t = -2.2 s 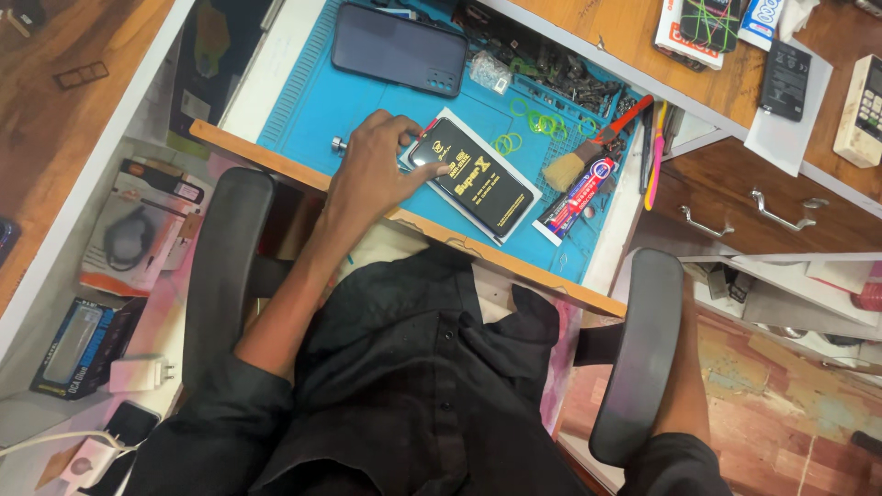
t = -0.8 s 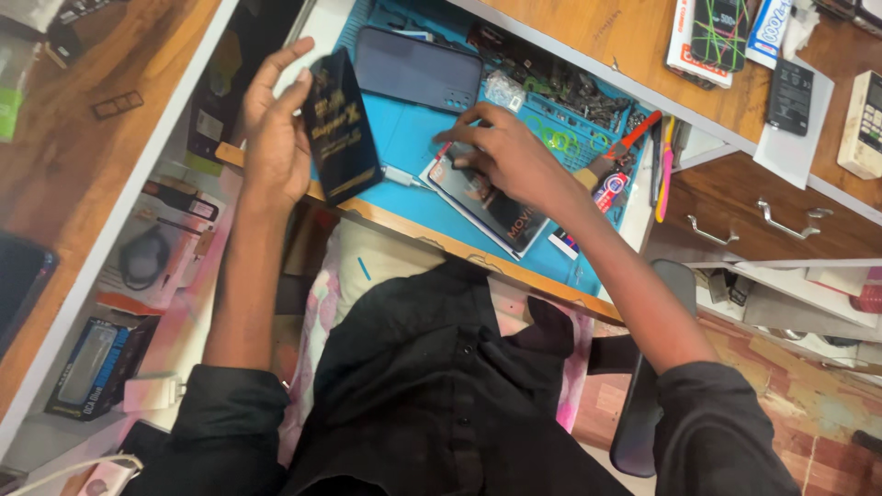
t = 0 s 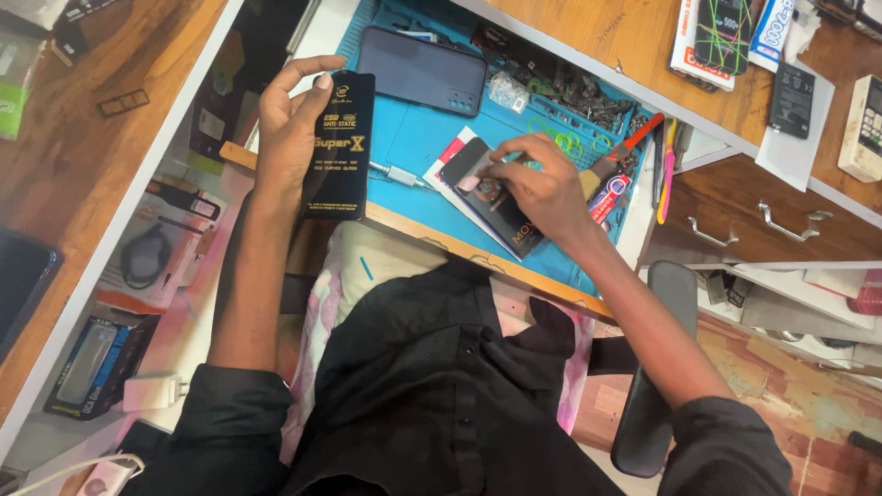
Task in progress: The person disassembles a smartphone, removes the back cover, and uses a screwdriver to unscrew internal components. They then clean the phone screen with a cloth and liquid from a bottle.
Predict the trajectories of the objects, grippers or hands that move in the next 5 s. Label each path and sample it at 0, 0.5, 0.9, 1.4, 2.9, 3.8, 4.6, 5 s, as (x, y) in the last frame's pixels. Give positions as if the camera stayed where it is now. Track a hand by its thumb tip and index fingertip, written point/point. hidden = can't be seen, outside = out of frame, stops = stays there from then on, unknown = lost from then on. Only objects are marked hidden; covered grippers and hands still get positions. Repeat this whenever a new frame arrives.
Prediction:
black Super X screen protector: (338, 145) (351, 178) (368, 158) stops
blue smartphone with black screen: (492, 197) (492, 197) (492, 197) (495, 197) (533, 205) stops
clear printed plastic film: (498, 201) (512, 209) (502, 202) (510, 206) (657, 337) (578, 304) (556, 317) (554, 312)
left hand: (334, 77)/(340, 62) (351, 131)/(341, 103) (420, 192)/(408, 110) (443, 211)/(479, 149) (558, 309)/(579, 297) (565, 355)/(558, 204) (584, 372)/(604, 257) (574, 347)/(588, 254)
right hand: (507, 176)/(489, 169) (521, 174)/(508, 163) (508, 161)/(493, 152) (534, 209)/(526, 199) (747, 345)/(760, 344) (649, 352)/(656, 355) (583, 300)/(586, 280) (576, 293)/(583, 273)

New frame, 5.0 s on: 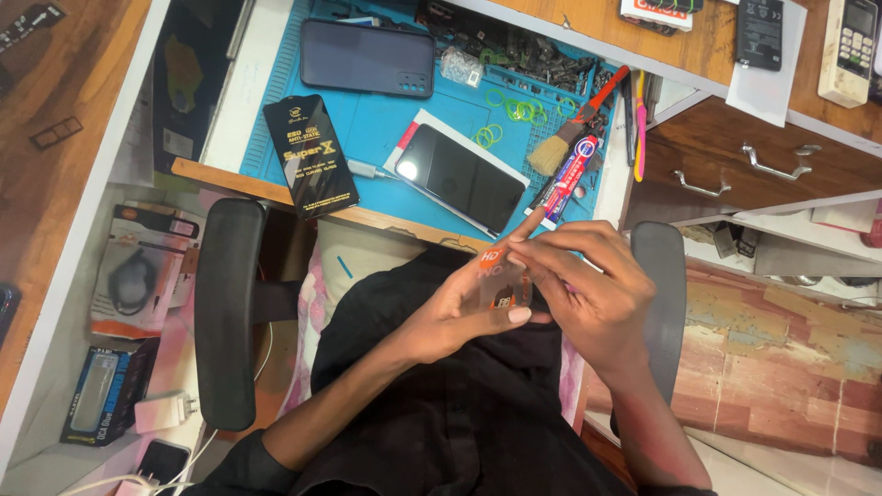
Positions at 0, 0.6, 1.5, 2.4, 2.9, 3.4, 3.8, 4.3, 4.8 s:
black Super X screen protector: (310, 154) (310, 154) (310, 154) (293, 122) (311, 100) (323, 67) (327, 67) (337, 89) (337, 89)
blue smartphone with black screen: (460, 178) (460, 178) (460, 178) (442, 169) (453, 164) (458, 180) (458, 174) (501, 184) (501, 182)
clear printed plastic film: (500, 282) (524, 270) hidden hidden hidden hidden hidden hidden hidden
white and red card: (455, 172) (455, 172) (455, 172) (443, 166) (448, 166) (449, 178) (448, 170) (493, 188) (493, 188)
left hand: (522, 316)/(533, 219) (534, 295)/(538, 237) (367, 180)/(339, 156) (302, 172)/(320, 87) (310, 155)/(349, 85) (327, 129)/(352, 90) (347, 157)/(330, 133) (444, 211)/(470, 131) (464, 223)/(486, 145)
right hand: (521, 261)/(521, 238) (553, 258)/(553, 241) (659, 235)/(658, 238) (439, 223)/(458, 124) (453, 213)/(457, 123) (457, 226)/(452, 137) (455, 212)/(476, 139) (532, 187)/(566, 138) (716, 178)/(725, 169)

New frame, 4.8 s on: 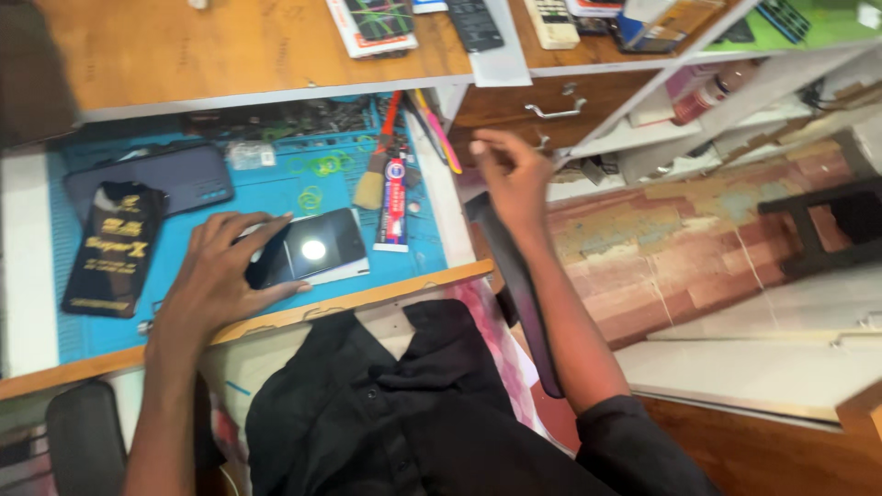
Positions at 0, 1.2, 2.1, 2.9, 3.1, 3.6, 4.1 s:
blue smartphone with black screen: (305, 248) (306, 248) (292, 255) (278, 248) stops
small white cloth: hidden hidden outside (343, 212) (330, 241) (337, 248) (332, 253)
left hand: (307, 295)/(286, 221) (310, 292)/(284, 211) (301, 305)/(268, 219) (305, 258)/(283, 205) (328, 243)/(318, 217) (324, 244)/(322, 240) (326, 260)/(321, 244)
right hand: (477, 145)/(481, 134) (500, 37)/(505, 36) outside (360, 201)/(350, 193) (349, 230)/(344, 221) (791, 55)/(789, 33) outside/(877, 33)

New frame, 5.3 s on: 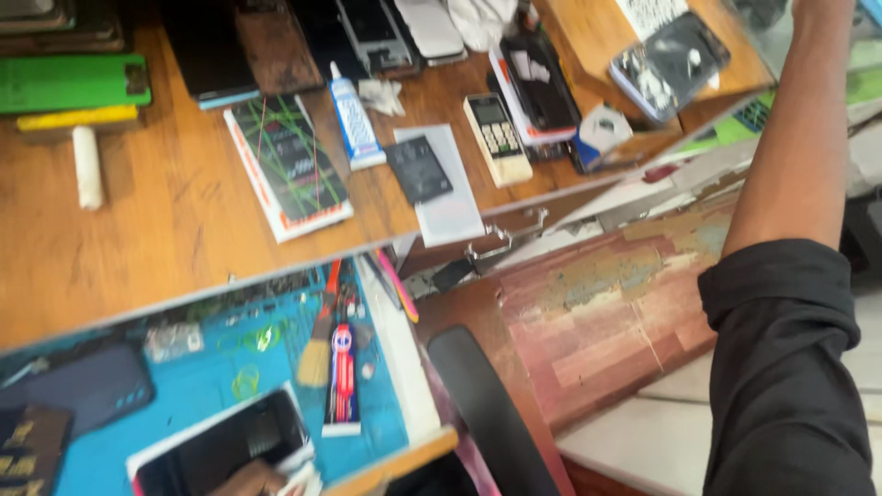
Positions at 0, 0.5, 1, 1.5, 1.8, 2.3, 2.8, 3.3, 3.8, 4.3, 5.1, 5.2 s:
small white cloth: (299, 482) (324, 422) (352, 357) (314, 333) (295, 394) (282, 418) (277, 409) (259, 397) (260, 418) (261, 419) (286, 435) (286, 433)
clear bottle of pinkish liquid: hidden hidden hidden (433, 280) (418, 330) (424, 357) (418, 348) (378, 363) (371, 370) (367, 373) (364, 357) (367, 351)
left hand: (304, 470)/(295, 464) (300, 479)/(294, 475) (342, 360)/(336, 365) (300, 345)/(311, 324) (290, 431)/(297, 389) (250, 428)/(273, 419) (244, 425)/(274, 393) (242, 427)/(262, 394) (259, 422)/(267, 422) (275, 428)/(264, 408) (285, 454)/(286, 393) (281, 452)/(284, 391)

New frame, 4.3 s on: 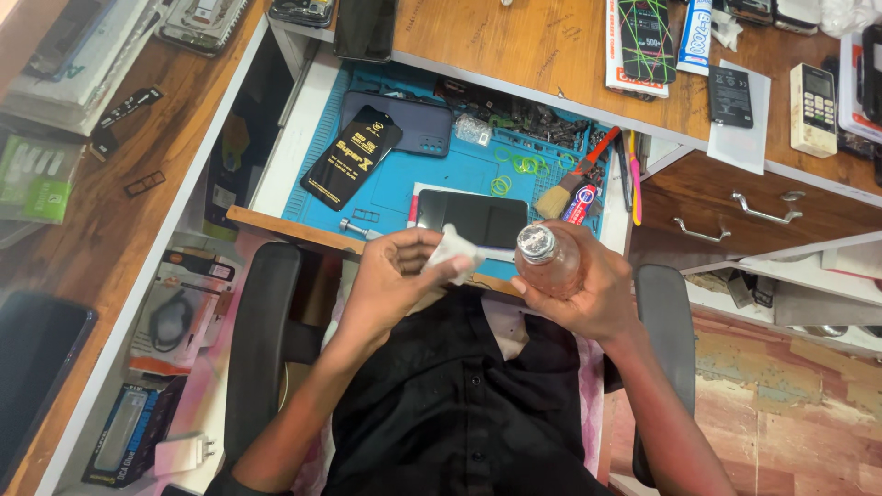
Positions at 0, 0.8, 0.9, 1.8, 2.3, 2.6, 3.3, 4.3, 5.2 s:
small white cloth: (453, 256) (469, 275) (470, 274) (460, 275) (456, 270) (456, 267) (450, 266) (463, 257) (406, 237)
clear bottle of pinkish liquid: (550, 260) (554, 238) (562, 231) (485, 245) (494, 227) (502, 222) (489, 230) (494, 225) (569, 32)
left hand: (463, 266)/(456, 250) (472, 284)/(475, 248) (469, 281)/(475, 246) (461, 281)/(462, 249) (454, 284)/(457, 248) (454, 288)/(455, 240) (447, 296)/(451, 245) (452, 270)/(462, 233) (391, 251)/(392, 215)
right hand: (515, 279)/(544, 226) (539, 254)/(550, 208) (555, 230)/(559, 202) (519, 207)/(525, 191) (526, 199)/(533, 180) (520, 199)/(541, 171) (524, 173)/(531, 173) (491, 229)/(510, 183) outside

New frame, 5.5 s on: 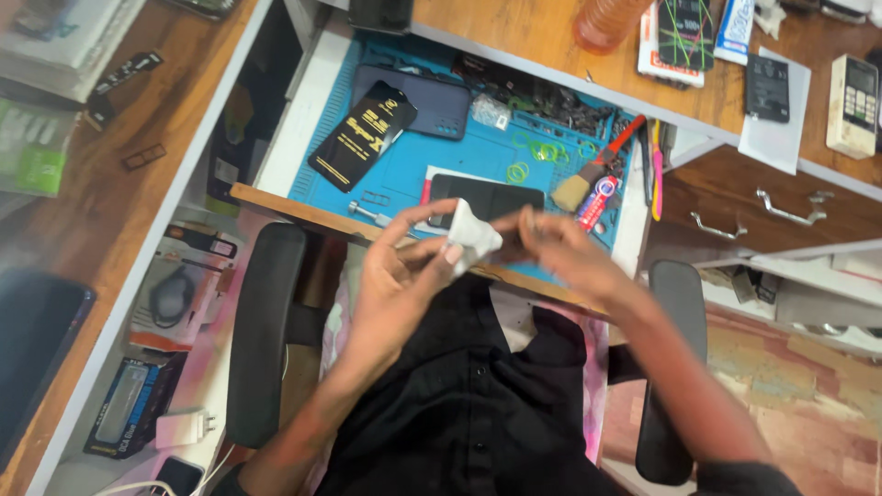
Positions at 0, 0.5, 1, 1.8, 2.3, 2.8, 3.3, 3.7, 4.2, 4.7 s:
blue smartphone with black screen: (487, 204) (487, 204) (490, 209) (487, 212) (493, 217) (463, 193) (439, 196) (471, 238) (415, 244) (430, 250)
small white cloth: (470, 236) (579, 242) (553, 231) (536, 199) (528, 233) (517, 237) (525, 254) (508, 244) (485, 316) (486, 315)
left hand: (461, 255)/(454, 205) (505, 256)/(504, 212) (474, 253)/(481, 177) (472, 250)/(477, 180) (463, 247)/(495, 180) (444, 194)/(407, 158) (425, 189)/(374, 163) (494, 218)/(453, 177) (432, 230)/(402, 193) (460, 240)/(430, 195)
right hand: (520, 221)/(491, 231) (592, 236)/(588, 228) (512, 259)/(531, 224) (517, 222)/(523, 191) (534, 228)/(540, 194) (530, 243)/(573, 209) (540, 253)/(559, 238) (516, 244)/(525, 230) (488, 300)/(497, 293) (496, 282)/(501, 281)

